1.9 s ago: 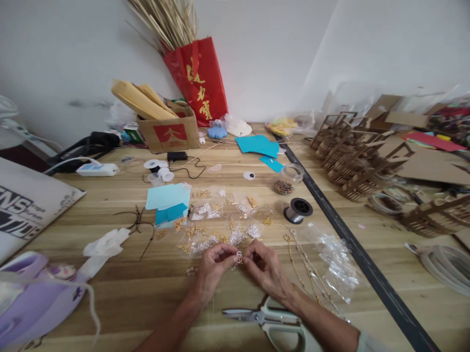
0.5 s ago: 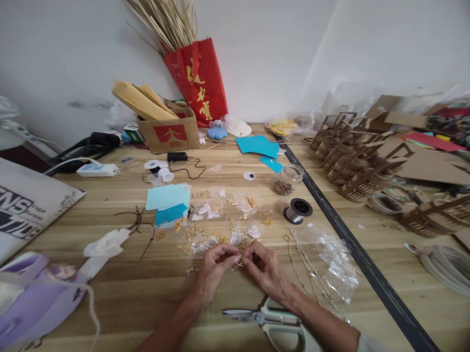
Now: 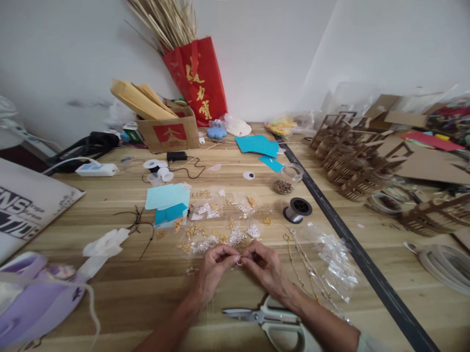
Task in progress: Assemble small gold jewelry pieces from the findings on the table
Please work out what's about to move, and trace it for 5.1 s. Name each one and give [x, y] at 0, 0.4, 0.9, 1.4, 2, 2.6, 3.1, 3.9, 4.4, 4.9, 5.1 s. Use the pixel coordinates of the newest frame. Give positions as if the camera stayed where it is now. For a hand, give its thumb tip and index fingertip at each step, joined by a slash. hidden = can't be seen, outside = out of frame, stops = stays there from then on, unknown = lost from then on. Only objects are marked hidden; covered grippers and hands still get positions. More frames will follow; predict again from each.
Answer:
small ring-shaped jewelry piece on clear thread: [239, 262] [238, 259] [236, 257] [236, 255] [233, 252] [234, 251] [237, 253] [237, 258] [239, 264] [236, 260] [235, 259]
left hand: [239, 257]/[238, 260] [237, 252]/[236, 257] [235, 250]/[233, 254] [233, 248]/[232, 252] [229, 245]/[228, 249] [226, 243]/[225, 247] [230, 248]/[230, 252] [234, 254]/[236, 256] [238, 260]/[241, 265] [238, 256]/[237, 258] [237, 255]/[233, 258]
right hand: [241, 259]/[244, 262] [248, 251]/[243, 251] [247, 266]/[246, 271] [243, 268]/[240, 255] [246, 259]/[247, 266] [247, 258]/[252, 267] [248, 256]/[244, 259] [244, 259]/[243, 267] [243, 263]/[242, 270] [254, 248]/[251, 251] [272, 231]/[263, 229]

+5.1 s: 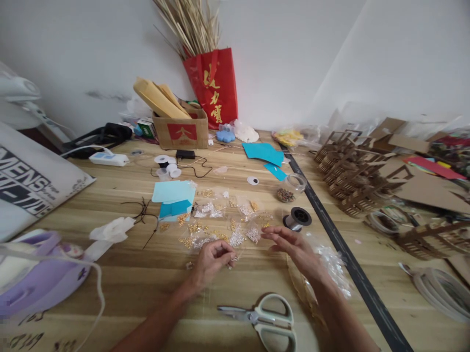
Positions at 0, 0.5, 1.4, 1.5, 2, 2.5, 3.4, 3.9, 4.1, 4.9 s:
small ring-shaped jewelry piece on clear thread: [235, 258] [231, 261] [227, 256] [227, 256] [228, 257] [225, 253] [228, 260] [229, 261] [231, 258] [231, 257]
left hand: [238, 254]/[233, 257] [235, 258]/[231, 260] [220, 252]/[225, 255] [221, 251]/[226, 255] [226, 252]/[228, 256] [224, 244]/[224, 248] [230, 251]/[229, 253] [231, 247]/[229, 250] [232, 248]/[233, 249] [233, 250]/[235, 256]
right hand: [274, 235]/[265, 232] [258, 260]/[248, 246] [236, 255]/[231, 248] [236, 255]/[232, 247] [234, 251]/[231, 254] [233, 253]/[234, 258] [227, 256]/[231, 254] [228, 253]/[233, 258] [233, 246]/[235, 250] [237, 243]/[238, 249]

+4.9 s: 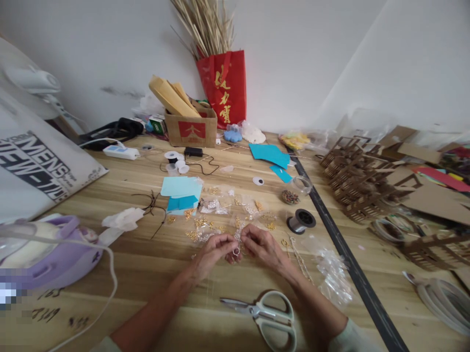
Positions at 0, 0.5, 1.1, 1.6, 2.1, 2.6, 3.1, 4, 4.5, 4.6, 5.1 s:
left hand: [238, 244]/[240, 250] [241, 247]/[239, 254] [239, 253]/[236, 254] [238, 250]/[237, 252] [238, 246]/[233, 248] [240, 250]/[237, 252] [241, 254]/[237, 253] stops
right hand: [242, 238]/[243, 244] [239, 242]/[240, 248] [242, 245]/[243, 251] [240, 243]/[241, 248] [240, 243]/[241, 248] [243, 245]/[242, 251] [243, 250]/[244, 251] [246, 256]/[243, 260] [244, 255]/[243, 256] [245, 254]/[242, 257] [249, 245]/[248, 251]

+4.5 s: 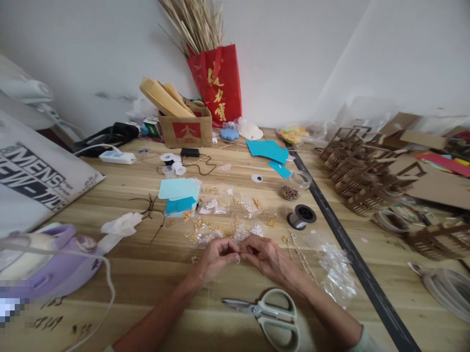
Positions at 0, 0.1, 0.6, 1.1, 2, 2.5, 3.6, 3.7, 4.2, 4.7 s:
right hand: [243, 255]/[242, 256] [244, 254]/[241, 258] [248, 245]/[247, 250] [248, 244]/[247, 251] [247, 245]/[246, 252] [246, 247]/[245, 255] [244, 250]/[242, 259] [245, 250]/[242, 258] [246, 252]/[244, 255] [257, 256]/[252, 259]

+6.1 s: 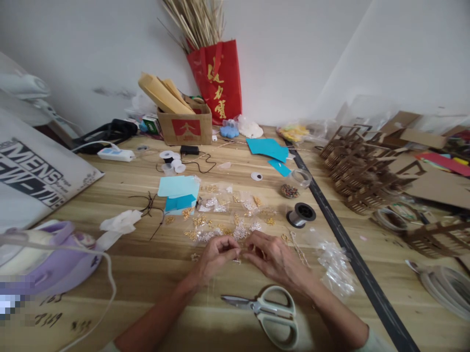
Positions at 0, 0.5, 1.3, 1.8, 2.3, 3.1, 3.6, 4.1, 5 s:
left hand: [243, 251]/[240, 255] [242, 249]/[237, 252] [241, 253]/[237, 252] [239, 255]/[235, 251] [241, 252]/[235, 250] [236, 249]/[240, 257] [236, 249]/[240, 256] [239, 248]/[240, 250] [236, 241]/[234, 245]
right hand: [245, 254]/[245, 254] [242, 254]/[240, 258] [240, 262]/[235, 263] [241, 262]/[239, 265] [242, 255]/[240, 258] [240, 252]/[239, 251] [239, 249]/[241, 252] [240, 246]/[242, 250] [240, 257]/[241, 260]

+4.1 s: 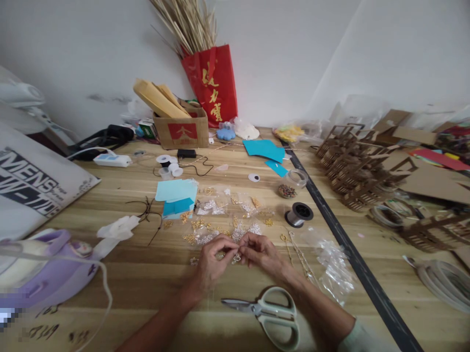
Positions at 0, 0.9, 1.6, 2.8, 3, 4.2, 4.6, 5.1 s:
small ring-shaped jewelry piece on clear thread: [236, 257] [233, 254] [231, 252] [235, 247] [235, 247] [236, 249] [234, 253] [238, 261]
left hand: [238, 250]/[239, 252] [234, 243]/[233, 247] [232, 239]/[232, 246] [233, 243]/[231, 246] [233, 243]/[231, 246] [235, 240]/[233, 245] [237, 245]/[236, 246] [244, 254]/[242, 261]
right hand: [238, 249]/[241, 252] [239, 260]/[240, 263] [245, 261]/[245, 266] [249, 237]/[250, 238] [248, 239]/[248, 240] [243, 242]/[245, 246] [249, 254]/[246, 258] [250, 259]/[239, 258]

